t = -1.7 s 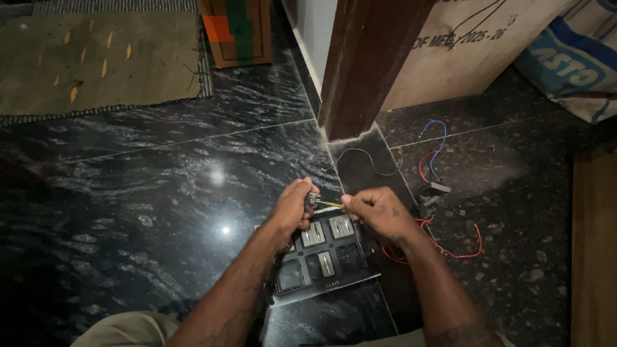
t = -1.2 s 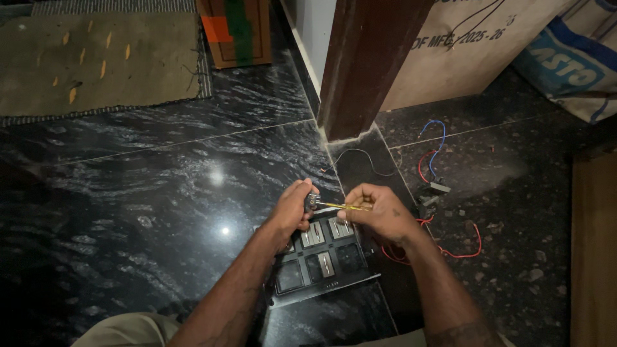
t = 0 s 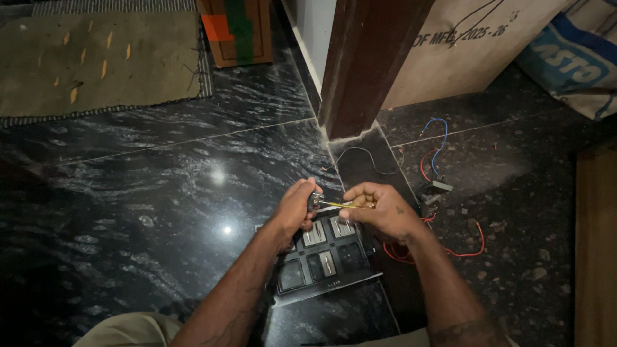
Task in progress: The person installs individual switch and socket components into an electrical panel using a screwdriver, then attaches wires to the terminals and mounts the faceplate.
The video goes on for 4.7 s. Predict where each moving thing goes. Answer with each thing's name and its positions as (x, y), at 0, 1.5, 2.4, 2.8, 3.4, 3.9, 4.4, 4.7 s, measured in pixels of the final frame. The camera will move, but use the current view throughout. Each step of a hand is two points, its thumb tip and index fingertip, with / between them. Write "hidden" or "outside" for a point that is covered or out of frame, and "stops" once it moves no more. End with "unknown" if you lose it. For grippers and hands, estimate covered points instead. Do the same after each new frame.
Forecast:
yellow screwdriver: (347, 206) (363, 187) (340, 214) (338, 212) (366, 196) (361, 196) (340, 209) (355, 219)
black switch panel frame: (317, 256) (315, 255) (312, 221) (311, 220) (307, 212) stops
small switch module: (315, 201) (346, 179) (321, 223) (320, 221) stops
left hand: (311, 180)/(318, 193) (327, 218)/(310, 216) (285, 178)/(280, 200) (284, 177)/(279, 199) (280, 171)/(278, 196) (277, 167)/(274, 190) stops
right hand: (345, 213)/(345, 202) (357, 180)/(333, 171) (323, 237)/(331, 217) (321, 239)/(330, 216) (332, 218)/(350, 212) (330, 225)/(356, 209) (317, 233)/(333, 218) (323, 224)/(336, 231)

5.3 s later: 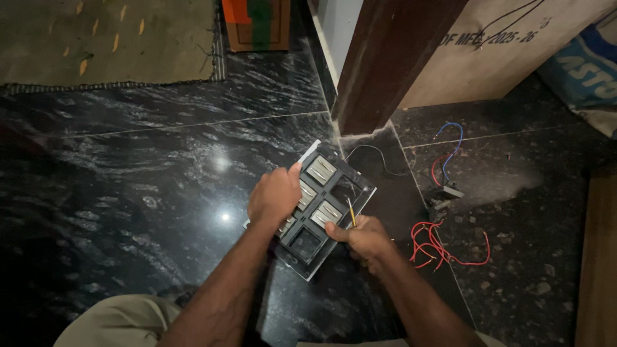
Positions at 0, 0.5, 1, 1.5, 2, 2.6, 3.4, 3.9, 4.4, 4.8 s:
yellow screwdriver: (353, 218) (350, 219) (352, 216) (352, 213) (351, 214) (345, 222) (465, 192) (399, 176) (380, 199) (363, 220)
black switch panel frame: (315, 207) (316, 209) (318, 204) (315, 205) (311, 205) (308, 208) (308, 224) (307, 230) stops
small switch module: (323, 220) (324, 221) (329, 216) (321, 221) (318, 220) (313, 222) (308, 239) (307, 244) stops
grey socket module: (440, 202) (440, 202) (440, 202) (440, 202) (440, 202) (440, 202) (443, 200) (387, 188) (339, 187) (336, 178)
left hand: (296, 163)/(289, 182) (299, 165)/(291, 182) (305, 157)/(294, 175) (303, 157)/(292, 172) (300, 158)/(290, 176) (301, 159)/(290, 176) (316, 181)/(303, 189) (334, 171)/(328, 168) (333, 168)/(350, 164) (330, 180)/(332, 165)
right hand: (326, 227)/(331, 228) (325, 229)/(331, 233) (318, 213)/(321, 213) (325, 205)/(335, 229) (327, 211)/(337, 233) (323, 214)/(332, 232) (431, 207)/(453, 205) (390, 176)/(386, 193) (342, 185)/(338, 193) (330, 194)/(332, 187)

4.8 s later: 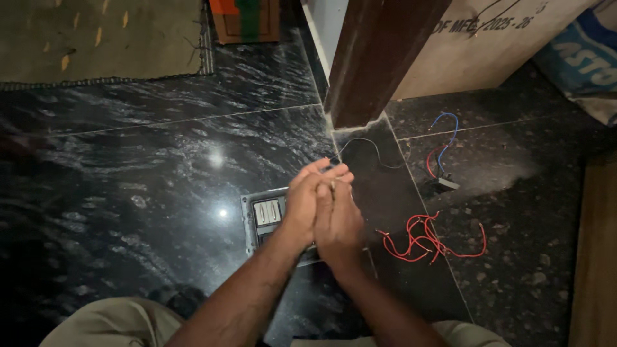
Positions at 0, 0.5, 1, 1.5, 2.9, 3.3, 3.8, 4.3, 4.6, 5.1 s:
yellow screwdriver: (360, 215) (338, 245) (348, 198) (369, 200) (356, 200) (347, 201) (343, 205) stops
grey socket module: (330, 174) (322, 189) (311, 194) (296, 187) (301, 187) (300, 186) (299, 189) stops
left hand: (325, 176)/(327, 160) (325, 165)/(331, 162) (308, 150)/(342, 173) (282, 140)/(312, 171) (305, 149)/(318, 177) (303, 147)/(314, 173) (304, 146)/(314, 175) stops
right hand: (325, 190)/(327, 183) (331, 183)/(316, 193) (327, 188)/(319, 184) (365, 182)/(365, 161) (336, 201)/(344, 186) (335, 205)/(348, 201) (332, 212)/(347, 192) (327, 210)/(343, 197) (324, 211)/(339, 196) (333, 213)/(343, 202)

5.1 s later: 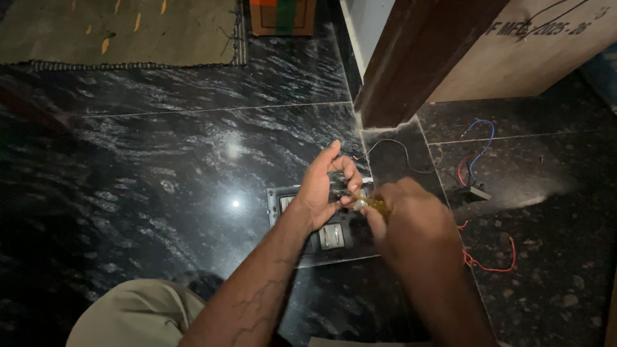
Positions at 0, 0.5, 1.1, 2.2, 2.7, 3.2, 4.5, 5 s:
yellow screwdriver: (374, 203) (365, 205) (363, 209) (376, 213) (380, 204) (376, 207) (374, 208) (386, 198)
right hand: (366, 211)/(377, 200) (356, 214)/(360, 198) (354, 219)/(368, 200) (353, 213)/(374, 201) (364, 205)/(385, 220) (363, 210)/(378, 206) (360, 214)/(371, 208) (370, 201)/(380, 190)

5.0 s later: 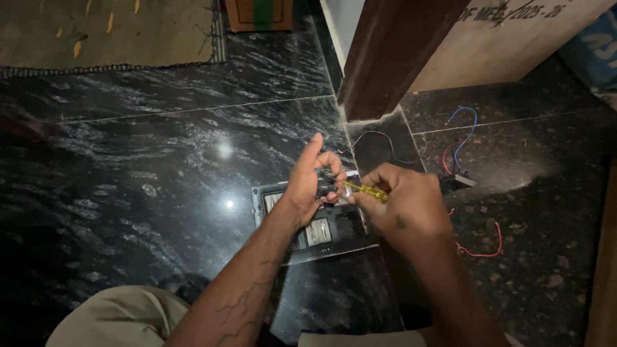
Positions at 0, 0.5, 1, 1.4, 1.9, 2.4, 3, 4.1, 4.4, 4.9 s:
yellow screwdriver: (369, 191) (370, 189) (370, 190) (367, 192) (368, 191) (369, 190) (372, 187) (380, 198) (390, 195) (389, 196)
grey socket module: (326, 181) (328, 181) (327, 180) (326, 179) (326, 180) (327, 180) (329, 174) (357, 165) (389, 157) (387, 157)
left hand: (315, 135)/(333, 171) (317, 136)/(333, 173) (315, 135)/(333, 171) (315, 135)/(333, 171) (316, 135)/(334, 171) (316, 136)/(334, 171) (324, 137)/(334, 163) (328, 157)/(321, 156) (337, 184)/(322, 179) (339, 186)/(315, 182)
right hand: (352, 195)/(363, 183) (356, 188)/(364, 194) (358, 187)/(369, 197) (352, 196)/(370, 193) (352, 197)/(369, 185) (351, 193)/(364, 189) (361, 193)/(368, 189) (363, 170)/(361, 172) (419, 157)/(382, 137) (416, 154)/(382, 133)

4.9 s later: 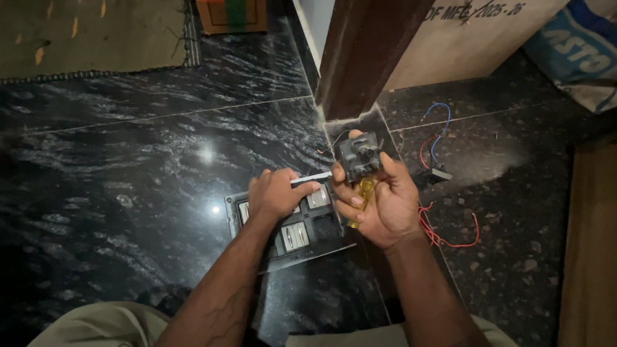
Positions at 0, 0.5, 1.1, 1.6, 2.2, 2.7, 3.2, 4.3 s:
yellow screwdriver: (364, 195) (351, 198) (346, 202) (347, 190) (348, 193) (365, 189) (346, 190) (365, 202)
black switch panel frame: (290, 224) (291, 223) (291, 225) (291, 226) (291, 225) (289, 218) (263, 187) (228, 193)
small switch module: (289, 237) (291, 237) (292, 238) (292, 238) (292, 237) (299, 230) (270, 204) hidden
grey socket module: (361, 157) (347, 160) (339, 169) (328, 169) (326, 188) (335, 185) (316, 174) (386, 170)
left hand: (319, 187)/(295, 184) (318, 184)/(295, 184) (319, 185)/(297, 189) (308, 182)/(295, 187) (319, 183)/(294, 187) (300, 157)/(286, 172) (277, 117)/(264, 143) (254, 144)/(292, 138)
right hand: (388, 152)/(355, 134) (369, 162)/(340, 134) (359, 183)/(329, 156) (311, 183)/(337, 157) (322, 199)/(340, 206) (339, 197)/(341, 191) (310, 191)/(332, 166) (415, 184)/(365, 166)

